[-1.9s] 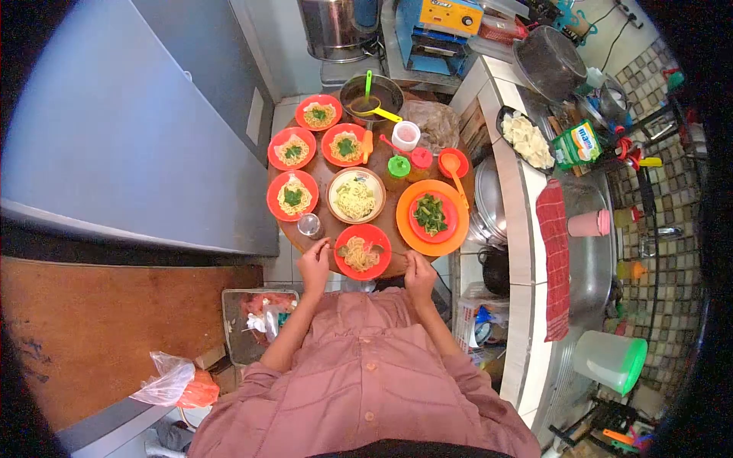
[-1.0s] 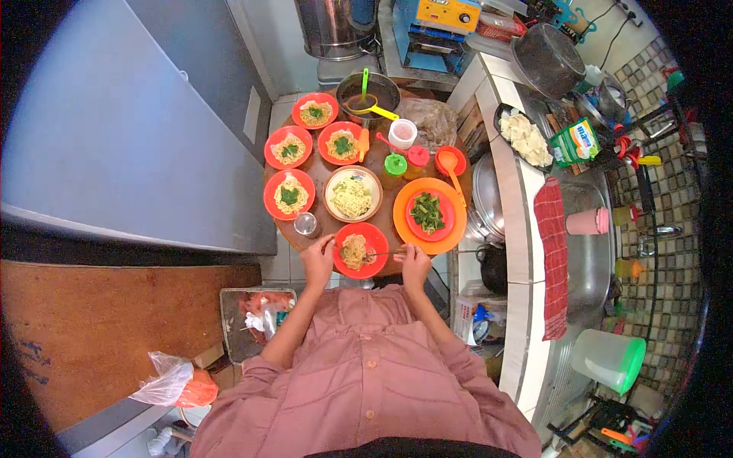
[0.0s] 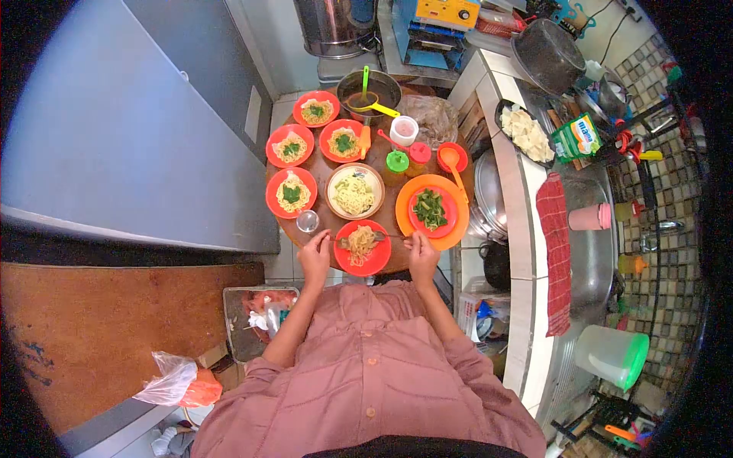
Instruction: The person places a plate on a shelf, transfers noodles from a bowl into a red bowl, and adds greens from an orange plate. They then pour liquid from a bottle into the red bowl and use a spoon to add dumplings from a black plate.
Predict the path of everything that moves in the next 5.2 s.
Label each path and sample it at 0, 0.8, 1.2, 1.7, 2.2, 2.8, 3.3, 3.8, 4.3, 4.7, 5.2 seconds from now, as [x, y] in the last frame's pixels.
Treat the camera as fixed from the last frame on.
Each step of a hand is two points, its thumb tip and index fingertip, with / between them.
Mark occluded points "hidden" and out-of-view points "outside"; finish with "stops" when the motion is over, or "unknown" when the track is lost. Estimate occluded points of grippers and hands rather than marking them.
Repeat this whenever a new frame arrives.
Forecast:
metal spoon: [334, 240] [337, 244] [335, 240] [338, 238] [336, 243] [338, 240] [334, 241] [340, 246] [339, 247] [336, 243] [355, 233]
long metal spoon: [396, 237] [389, 249] [393, 243] [389, 246] [391, 236] [382, 259] [385, 243] [382, 255] [387, 246] [385, 239] [464, 212]
left hand: [326, 236]/[327, 231] [333, 239]/[333, 233] [329, 236]/[329, 231] [329, 235]/[331, 229] [331, 239]/[331, 233] [330, 235]/[330, 232] [323, 240]/[322, 236] [336, 247]/[335, 241] [333, 246]/[332, 241] [324, 244]/[324, 239] [329, 233]/[330, 226]
right hand: [416, 235]/[413, 235] [407, 244]/[403, 245] [411, 238]/[408, 241] [417, 243]/[409, 245] [406, 240]/[404, 235] [394, 263]/[392, 260] [398, 251]/[396, 244] [391, 265]/[389, 259] [400, 252]/[398, 247] [400, 240]/[396, 238] [506, 239]/[495, 234]

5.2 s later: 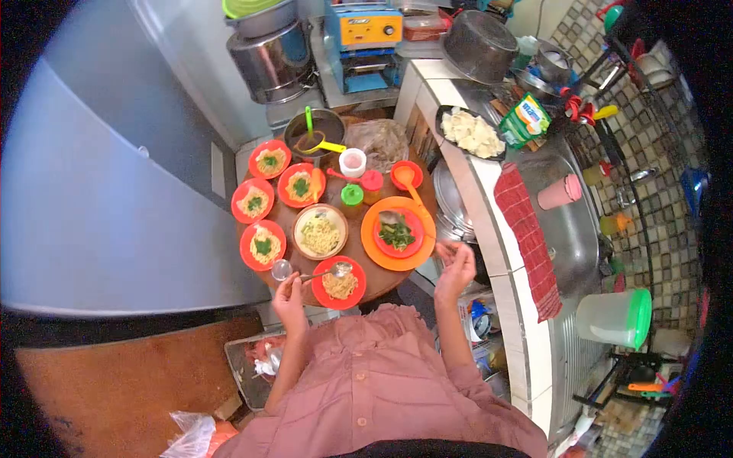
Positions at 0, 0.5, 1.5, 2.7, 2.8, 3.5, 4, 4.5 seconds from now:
metal spoon: [321, 275] [411, 157] [482, 116] [484, 114] [487, 116] [485, 117] [487, 115] [498, 105]
long metal spoon: [417, 232] [522, 171] [517, 149] [516, 141] [518, 137] [521, 145] [520, 145] [524, 141]
left hand: [297, 280]/[297, 274] [389, 161]/[387, 155] [474, 118]/[472, 114] [477, 116]/[476, 111] [478, 116]/[477, 111] [478, 118]/[476, 113] [480, 116]/[479, 112] [488, 106]/[486, 101]
right hand: [464, 247]/[453, 245] [552, 191]/[546, 187] [545, 163]/[538, 161] [547, 160]/[539, 157] [550, 157]/[542, 155] [548, 158]/[540, 155] [545, 154]/[536, 152] [555, 161]/[547, 158]

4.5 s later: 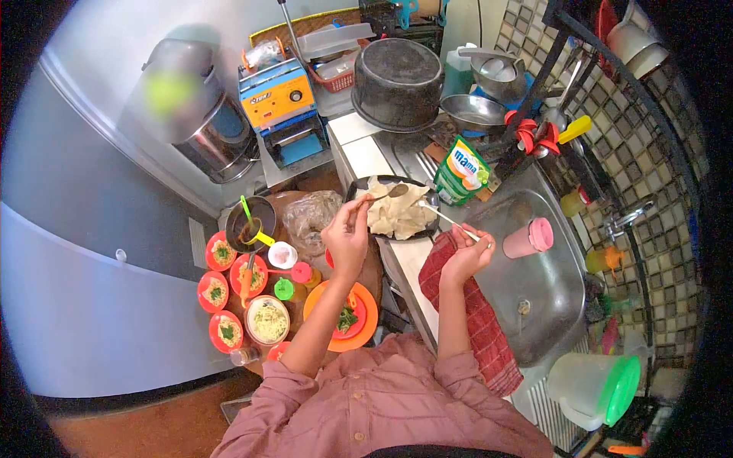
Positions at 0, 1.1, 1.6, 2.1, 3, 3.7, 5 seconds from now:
metal spoon: [380, 197] [258, 366] [277, 368] [271, 372] [256, 377] stops
long metal spoon: [444, 218] [309, 342] [304, 352] [291, 356] [290, 369] [288, 368] [292, 363]
pale folded dumpling: [411, 199] [280, 348] [282, 355] [274, 362] [276, 361] [276, 361] hidden
left hand: [364, 206]/[363, 198] [256, 375]/[255, 370] [282, 374]/[283, 369] [270, 381]/[274, 375] [255, 383]/[254, 378] [252, 377]/[251, 373] [254, 377]/[254, 373]
right hand: [490, 235]/[479, 232] [341, 330]/[333, 333] [327, 347]/[323, 348] [302, 351]/[300, 353] [298, 367]/[298, 368] [302, 366]/[299, 367] [310, 355]/[306, 358]

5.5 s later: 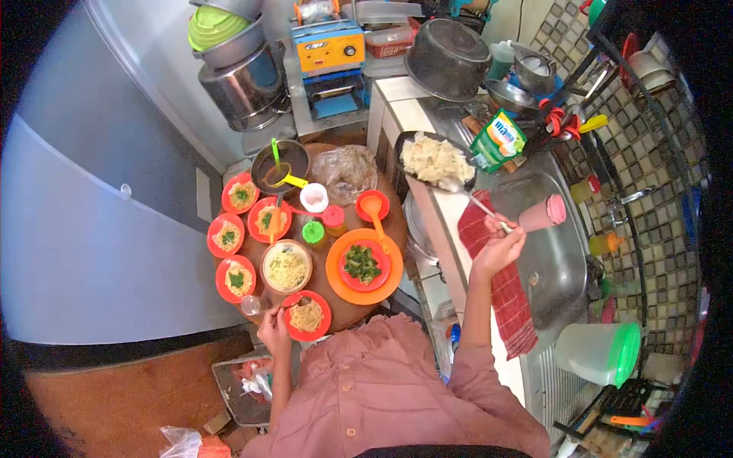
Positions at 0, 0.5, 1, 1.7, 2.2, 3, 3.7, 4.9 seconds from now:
metal spoon: [291, 306] [369, 200] [447, 152] [449, 146] [365, 203] [279, 311] [282, 324] [287, 332]
long metal spoon: [478, 204] [485, 185] [482, 177] [483, 167] [472, 182] [339, 283] [320, 287] [297, 294]
pale folded dumpling: hidden hidden [467, 157] [466, 157] [436, 168] [305, 289] [294, 299] [285, 308]
left hand: [280, 310]/[279, 308] [352, 216]/[350, 210] [442, 157]/[441, 151] [443, 149]/[442, 144] [337, 219]/[338, 211] [277, 320]/[276, 315] [278, 334]/[278, 331] [286, 343]/[285, 339]
right hand: [520, 229]/[508, 223] [519, 191]/[509, 189] [516, 190]/[504, 186] [515, 178]/[504, 175] [516, 194]/[504, 192] [381, 265]/[370, 270] [352, 263]/[342, 269] [300, 284]/[299, 290]

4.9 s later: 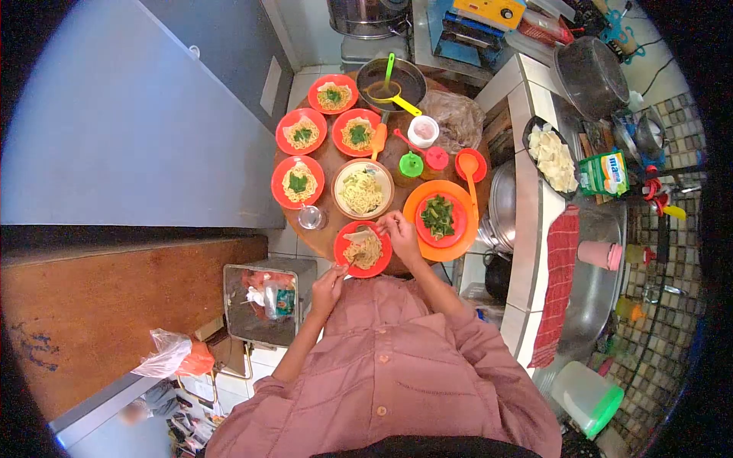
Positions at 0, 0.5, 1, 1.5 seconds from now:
metal spoon: [349, 263] [350, 264] [336, 264] [341, 250]
long metal spoon: [379, 226] [376, 228] [397, 245] [394, 239]
left hand: [343, 275]/[344, 270] [343, 274]/[344, 269] [324, 271]/[324, 268] [336, 262]/[334, 259]
right hand: [388, 217]/[383, 222] [378, 224]/[373, 229] [426, 232]/[415, 239] [421, 230]/[408, 236]

